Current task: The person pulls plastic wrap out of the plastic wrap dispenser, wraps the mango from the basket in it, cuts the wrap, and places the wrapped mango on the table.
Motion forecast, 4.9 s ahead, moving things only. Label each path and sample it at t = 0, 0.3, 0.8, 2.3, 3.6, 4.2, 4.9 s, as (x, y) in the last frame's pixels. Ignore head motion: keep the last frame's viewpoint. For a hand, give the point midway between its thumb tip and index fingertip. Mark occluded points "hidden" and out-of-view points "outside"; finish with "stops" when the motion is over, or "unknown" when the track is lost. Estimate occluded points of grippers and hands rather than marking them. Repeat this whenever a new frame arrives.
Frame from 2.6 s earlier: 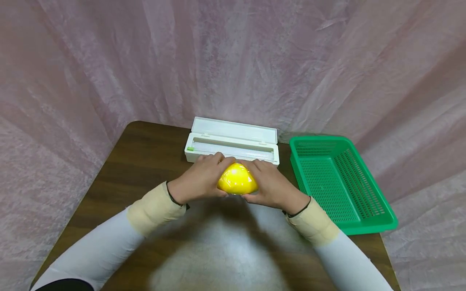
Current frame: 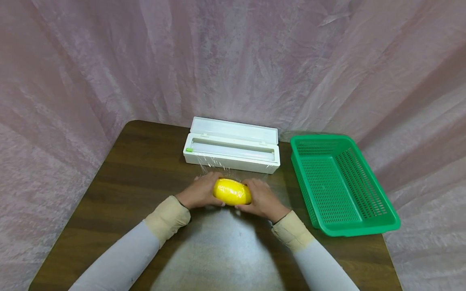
yellow mango: (232, 192) (232, 191) (232, 189) (232, 180) (231, 175) (232, 173) (232, 167)
clear plastic wrap sheet: (232, 174) (232, 173) (232, 172) (231, 170) (230, 166) stops
left hand: (222, 191) (222, 190) (222, 188) (224, 182) (225, 174) (227, 173) (227, 166)
right hand: (237, 195) (237, 194) (239, 190) (234, 182) (235, 177) (236, 173) (235, 169)

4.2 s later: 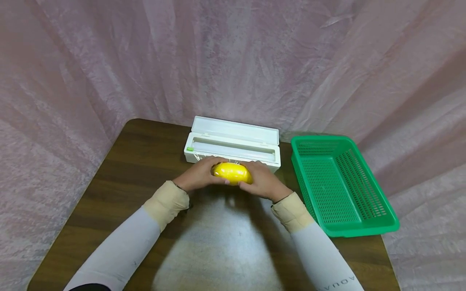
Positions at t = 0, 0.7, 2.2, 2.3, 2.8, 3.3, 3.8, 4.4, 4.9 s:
yellow mango: (232, 173) (233, 167) (237, 159) (237, 159) (237, 158) (238, 158) (239, 157) (240, 153) (240, 149)
clear plastic wrap sheet: (232, 164) (232, 163) (224, 158) (224, 158) (223, 157) (236, 158) (238, 157) (238, 155) (239, 153)
left hand: (228, 173) (228, 165) (203, 154) (201, 153) (199, 143) (231, 159) (231, 157) (231, 151) (230, 149)
right hand: (237, 173) (236, 168) (241, 160) (241, 160) (241, 159) (240, 158) (240, 156) (241, 151) (244, 150)

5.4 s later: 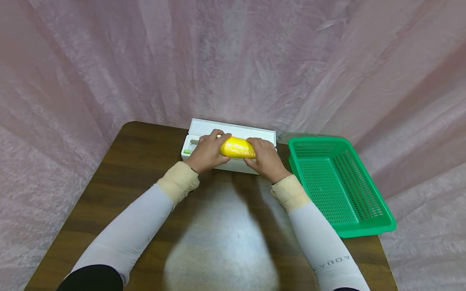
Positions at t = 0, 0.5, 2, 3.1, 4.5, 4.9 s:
yellow mango: (237, 148) (239, 145) (241, 134) (243, 124) (247, 121) (244, 134)
clear plastic wrap sheet: (237, 152) (237, 150) (239, 144) (240, 138) (242, 138) (241, 144)
left hand: (229, 147) (228, 144) (231, 134) (232, 124) (234, 121) (232, 134)
right hand: (244, 150) (245, 147) (248, 137) (251, 127) (255, 125) (255, 138)

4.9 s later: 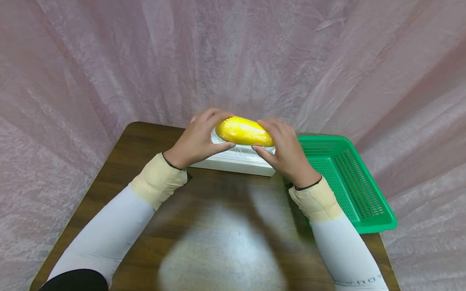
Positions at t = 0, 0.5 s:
yellow mango: (244, 132) (242, 151)
clear plastic wrap sheet: (241, 141) (240, 156)
left hand: (232, 132) (228, 149)
right hand: (254, 136) (251, 153)

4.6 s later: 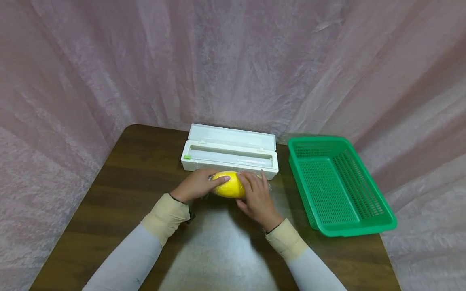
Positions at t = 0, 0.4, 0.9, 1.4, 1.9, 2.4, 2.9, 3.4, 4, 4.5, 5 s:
left hand: (223, 179) (223, 172) (226, 180) (225, 178) (225, 179) (225, 180) (224, 180) (222, 180) (218, 177) (189, 161) (186, 156)
right hand: (236, 186) (235, 183) (233, 179) (234, 179) (234, 180) (234, 180) (234, 181) (235, 182) (234, 181) (230, 179) (212, 172)

